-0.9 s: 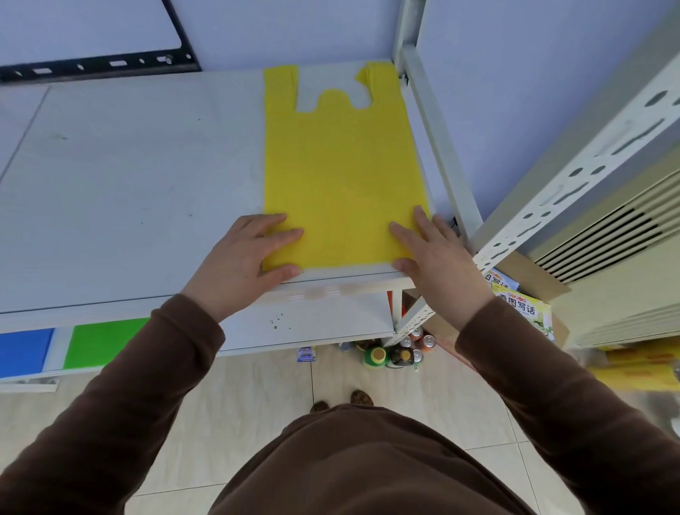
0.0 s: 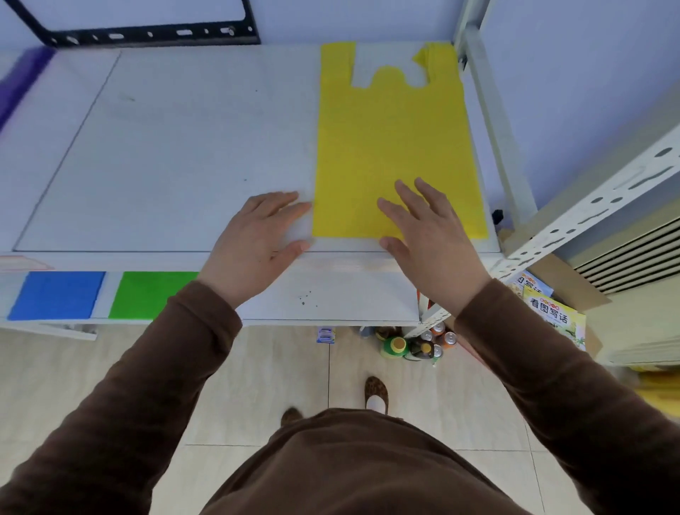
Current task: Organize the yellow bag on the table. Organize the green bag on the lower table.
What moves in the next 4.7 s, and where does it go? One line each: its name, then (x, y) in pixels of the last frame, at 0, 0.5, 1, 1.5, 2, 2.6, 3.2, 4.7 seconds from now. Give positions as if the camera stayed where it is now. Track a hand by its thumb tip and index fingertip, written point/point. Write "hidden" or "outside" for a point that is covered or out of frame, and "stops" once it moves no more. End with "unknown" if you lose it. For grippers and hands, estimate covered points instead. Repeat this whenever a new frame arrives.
green non-woven bag stack: (151, 293) (151, 293) (151, 293) (151, 293) (148, 272) (153, 271) (169, 270) (147, 271)
left hand: (299, 242)/(299, 206) (46, 355)/(50, 316) (1, 357)/(13, 330) (73, 325)/(83, 308) (110, 309)/(115, 300) (120, 298)/(121, 279) (125, 255)/(127, 239) (124, 315)/(135, 300)
right hand: (381, 241)/(379, 205) (139, 334)/(134, 309) (98, 339)/(102, 317) (166, 332)/(173, 315) (190, 315)/(192, 292) (189, 296)/(196, 277) (196, 262)/(201, 240) (180, 315)/(183, 301)

